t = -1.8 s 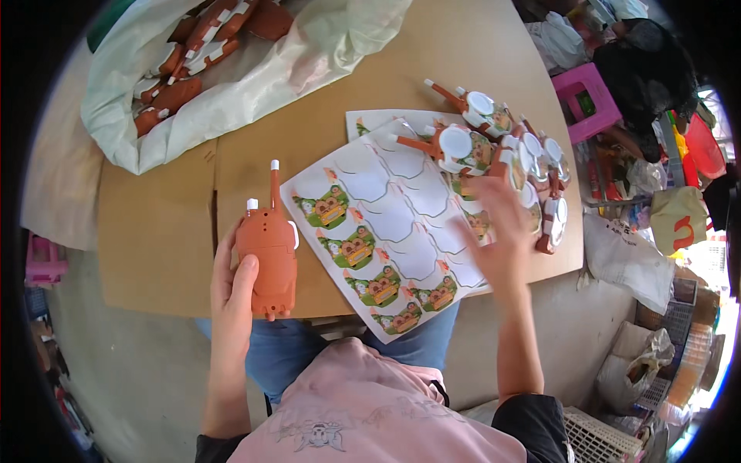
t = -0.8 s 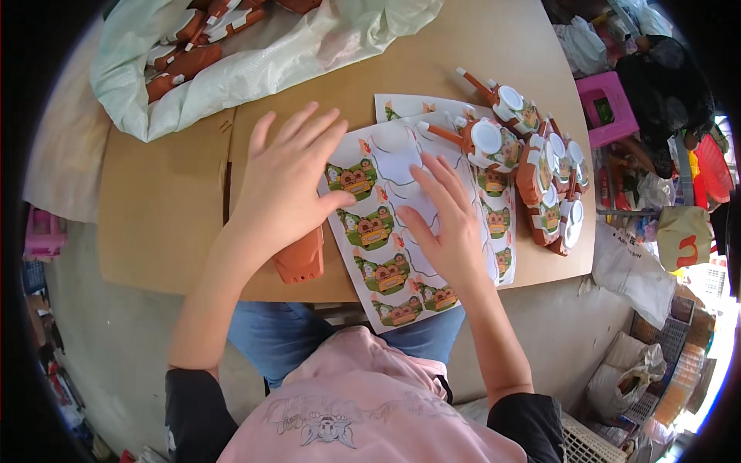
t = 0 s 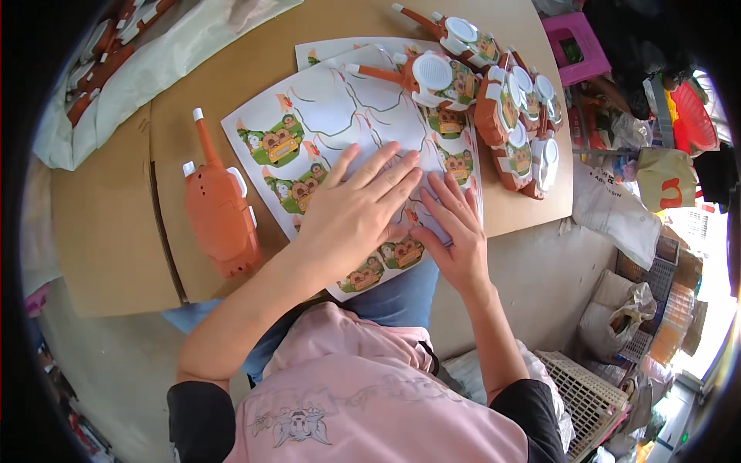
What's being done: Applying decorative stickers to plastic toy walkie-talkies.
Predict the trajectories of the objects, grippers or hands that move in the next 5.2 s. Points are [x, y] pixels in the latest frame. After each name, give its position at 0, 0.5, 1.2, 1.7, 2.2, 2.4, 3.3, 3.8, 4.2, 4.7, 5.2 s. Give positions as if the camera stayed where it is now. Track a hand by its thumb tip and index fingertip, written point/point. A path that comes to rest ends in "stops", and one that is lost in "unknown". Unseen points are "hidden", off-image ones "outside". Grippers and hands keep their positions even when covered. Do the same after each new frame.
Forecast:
brown and white toy walkie-talkie: [221, 214] [221, 214] [221, 214] [221, 214] [221, 214] [221, 214] [221, 214] [221, 214] [202, 226] [202, 240] [202, 240]
white sheet of cartoon stickers: [342, 156] [347, 154] [348, 153] [348, 155] [351, 152] [354, 150] [325, 160] stops
green cartoon animal sticker: [402, 252] [402, 252] [409, 254] [403, 257] [406, 279] [419, 286] [213, 301] [199, 272] [270, 179] [219, 252] [201, 286]
left hand: [395, 235]/[418, 173] [389, 212]/[401, 188] [398, 245]/[403, 183] [387, 268]/[409, 177] [384, 271]/[409, 175] [385, 275]/[410, 174] [237, 292]/[230, 295] [228, 271]/[215, 271] [208, 220]/[162, 186] [186, 259]/[178, 257] [207, 288]/[202, 292]
right hand: [412, 233]/[422, 192] [421, 227]/[414, 211] [421, 228]/[419, 204] [422, 241]/[448, 199] [425, 272]/[428, 271] [426, 265]/[428, 264] [310, 266]/[302, 236] [282, 251]/[291, 242] [357, 184]/[373, 179] [284, 224]/[294, 228] [267, 276]/[268, 269]

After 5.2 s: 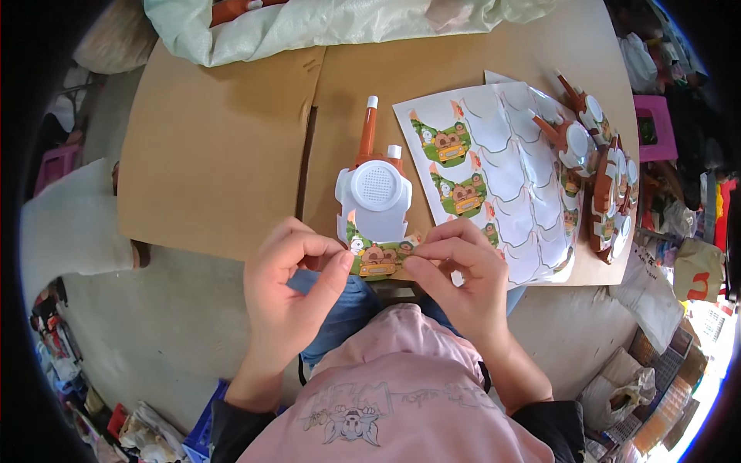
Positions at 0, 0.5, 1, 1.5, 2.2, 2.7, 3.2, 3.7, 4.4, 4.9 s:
green cartoon animal sticker: [380, 256] [373, 236] [378, 236] [379, 235] [381, 235] [382, 236] [382, 236] [382, 235] [382, 235] [378, 231]
left hand: [350, 258]/[342, 260] [343, 227]/[335, 229] [346, 235]/[339, 236] [350, 236]/[341, 237] [354, 237]/[343, 241] [354, 240]/[345, 243] [356, 241]/[343, 244] [357, 241]/[344, 244] [358, 241]/[331, 237] [393, 283]/[341, 178]
right hand: [412, 265]/[416, 258] [402, 236]/[412, 236] [401, 232]/[412, 230] [405, 230]/[412, 227] [406, 230]/[412, 226] [405, 227]/[413, 225] [405, 226]/[412, 223] [405, 223]/[413, 224] [407, 220]/[416, 222] [402, 228]/[412, 225]

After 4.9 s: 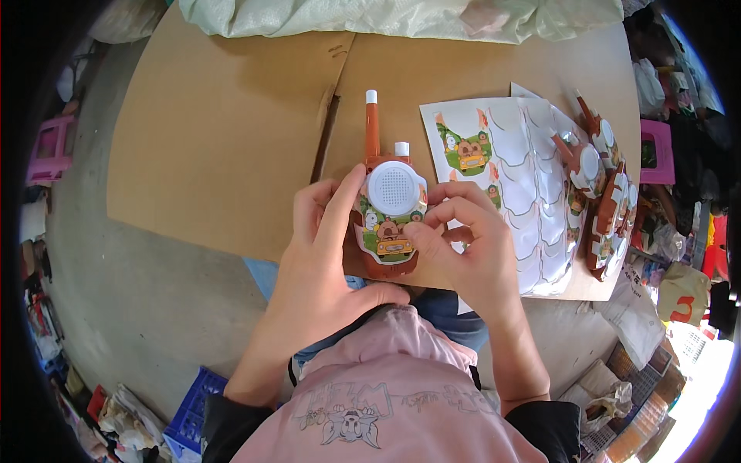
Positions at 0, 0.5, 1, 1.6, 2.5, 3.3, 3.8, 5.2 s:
green cartoon animal sticker: [390, 234] [398, 238] [399, 239] [401, 242] [441, 240] [396, 237] stops
left hand: [402, 289]/[359, 175] [406, 260]/[363, 181] [406, 259]/[364, 178] [412, 257]/[365, 179] [395, 281]/[341, 195] [361, 243]/[352, 240] [363, 247]/[354, 246] [365, 250]/[356, 249]
right hand: [416, 233]/[426, 231] [422, 232]/[438, 232] [424, 234]/[443, 235] [418, 238]/[440, 240] [466, 235]/[471, 233] [429, 242]/[441, 237] [424, 244]/[436, 242] [421, 239]/[431, 236]

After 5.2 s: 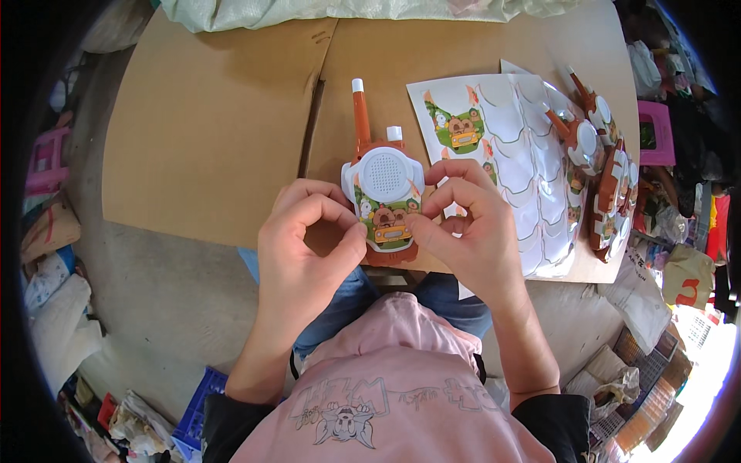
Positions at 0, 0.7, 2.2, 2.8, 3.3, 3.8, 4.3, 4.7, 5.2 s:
brown and white toy walkie-talkie: [387, 201] [386, 200] [388, 200] [409, 196] [403, 198] [435, 194] [475, 216] [493, 220] [484, 219]
white sheet of cartoon stickers: [500, 171] [500, 171] [500, 171] [483, 178] [481, 170] stops
green cartoon animal sticker: [388, 221] [388, 221] [389, 220] [415, 213] [409, 216] [441, 221] [483, 241] [498, 248] [493, 249]
left hand: [357, 233]/[348, 232] [357, 235]/[346, 234] [361, 195]/[345, 168] [381, 194]/[363, 172] [354, 210]/[338, 165] [391, 210]/[385, 169] [413, 207]/[417, 173] [452, 229]/[438, 178] [450, 237]/[437, 186]
right hand: [415, 220]/[425, 217] [414, 222]/[427, 220] [411, 218]/[440, 170] [437, 166]/[431, 164] [448, 204]/[442, 177] [453, 222]/[468, 171] [488, 237]/[493, 186] [499, 248]/[509, 194] [489, 261]/[511, 199]

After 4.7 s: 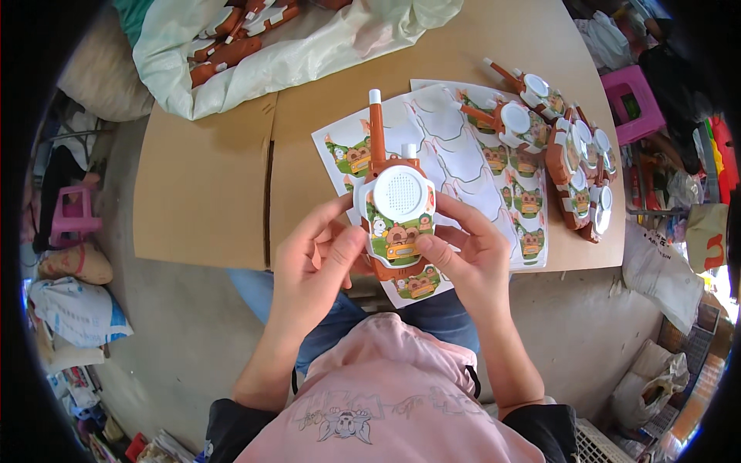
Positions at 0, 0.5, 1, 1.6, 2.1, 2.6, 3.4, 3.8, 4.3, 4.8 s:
brown and white toy walkie-talkie: [398, 218] [396, 218] [404, 213] [408, 207] [409, 205] [409, 210] [492, 193] [547, 192] [543, 182] [543, 182]
white sheet of cartoon stickers: [431, 185] [431, 185] [431, 185] [431, 185] [431, 185] [431, 185] [431, 185] [431, 185] [415, 188] [429, 184]
green cartoon animal sticker: [399, 238] [400, 241] [408, 234] [410, 226] [410, 227] [410, 232] [488, 217] [553, 211] [551, 196] [551, 196]
brown and white toy walkie-talkie: hidden hidden hidden hidden hidden hidden [213, 59] [243, 47] [234, 30] [272, 195]
left hand: [359, 231]/[356, 196] [370, 240]/[361, 203] [374, 229]/[364, 197] [374, 221]/[367, 193] [371, 221]/[365, 192] [372, 225]/[369, 196] [369, 182]/[373, 179] [235, 54]/[245, 28] [239, 52]/[222, 11] [281, 221]/[240, 201]
right hand: [420, 243]/[430, 195] [414, 257]/[429, 198] [441, 229]/[433, 194] [442, 222]/[433, 190] [439, 229]/[438, 191] [438, 231]/[436, 195] [493, 214]/[513, 162] [559, 202]/[564, 176] [441, 249]/[438, 226] [531, 180]/[533, 153]

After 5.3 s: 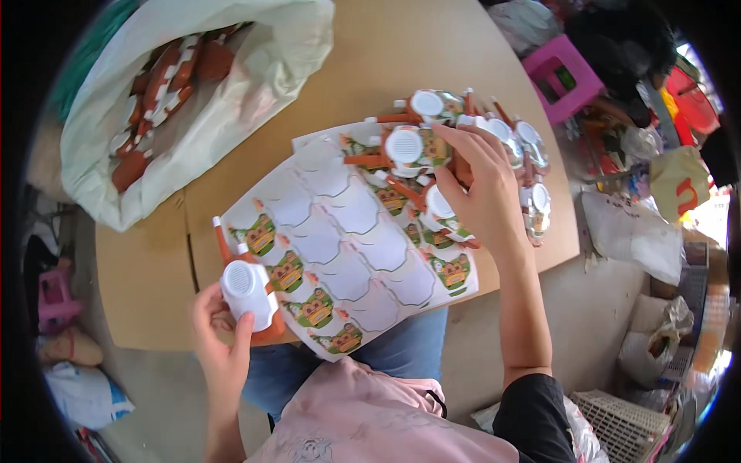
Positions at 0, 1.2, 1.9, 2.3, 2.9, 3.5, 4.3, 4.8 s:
brown and white toy walkie-talkie: [250, 296] [234, 296] stops
left hand: [248, 316]/[217, 287] [270, 232]/[254, 203] [270, 202]/[275, 203] [272, 192]/[281, 195] [266, 178]/[268, 197] [264, 176]/[269, 191] [262, 175]/[264, 189] [255, 173]/[261, 187]
right hand: [446, 170]/[439, 134] [292, 227]/[294, 172] [292, 215]/[289, 194] [288, 208]/[289, 197] [295, 220]/[285, 183] [302, 233]/[295, 198] [304, 225]/[309, 203] [273, 249]/[284, 213]

